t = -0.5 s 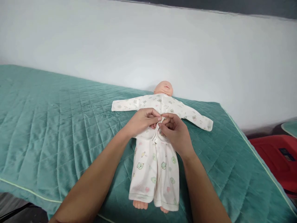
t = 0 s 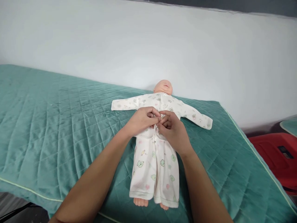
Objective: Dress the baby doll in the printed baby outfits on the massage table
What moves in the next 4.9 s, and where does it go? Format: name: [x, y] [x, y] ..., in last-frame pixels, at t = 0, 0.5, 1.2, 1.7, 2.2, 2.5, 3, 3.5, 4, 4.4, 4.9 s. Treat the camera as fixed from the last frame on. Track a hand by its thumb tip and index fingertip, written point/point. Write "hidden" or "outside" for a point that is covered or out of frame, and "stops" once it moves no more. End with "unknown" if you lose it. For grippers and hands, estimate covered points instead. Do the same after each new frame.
left hand: [161, 119]/[160, 119] [156, 121]/[160, 114] [158, 120]/[157, 116] [156, 127]/[156, 132] [156, 131]/[158, 133] [156, 130]/[157, 133] [156, 131]/[158, 132] [161, 130]/[153, 136] [145, 121]/[145, 124] [132, 138]/[133, 132] [132, 139]/[134, 139]
right hand: [157, 123]/[159, 114] [162, 118]/[161, 112] [165, 116]/[164, 113] [156, 135]/[167, 137] [163, 137]/[167, 139] [161, 140]/[163, 137] [166, 130]/[169, 131] [158, 133]/[162, 143] [173, 121]/[172, 130] [154, 134]/[151, 131] [155, 135]/[151, 136]

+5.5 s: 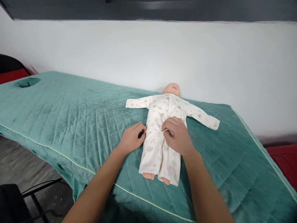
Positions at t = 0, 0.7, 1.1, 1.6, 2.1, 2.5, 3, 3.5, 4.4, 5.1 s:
left hand: [143, 133]/[145, 133] [145, 133]/[152, 129] [146, 132]/[152, 130] [144, 129]/[147, 128] [141, 173]/[144, 170] [136, 173]/[139, 174] [154, 183]/[162, 174] [157, 171]/[162, 171] [156, 186]/[159, 183] [150, 175]/[153, 174]
right hand: [168, 131]/[165, 133] [171, 123]/[175, 127] [171, 130]/[173, 132] [173, 145]/[171, 147] [158, 174]/[156, 168] [161, 179]/[156, 179] [180, 186]/[179, 172] [177, 179]/[176, 181] [181, 196]/[180, 192] [181, 193]/[180, 188]

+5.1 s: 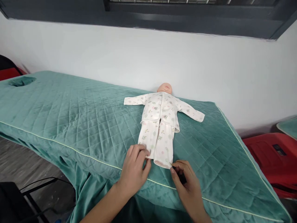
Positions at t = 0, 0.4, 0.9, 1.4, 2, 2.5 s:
left hand: [147, 156]/[149, 155] [142, 159]/[145, 160] [131, 126]/[130, 121] [127, 103]/[127, 98] [122, 102]/[122, 97] [125, 105]/[128, 95]
right hand: [172, 169]/[171, 165] [173, 168]/[171, 166] [190, 136]/[189, 133] [192, 116]/[196, 113] [197, 118]/[201, 115] [196, 118]/[200, 113]

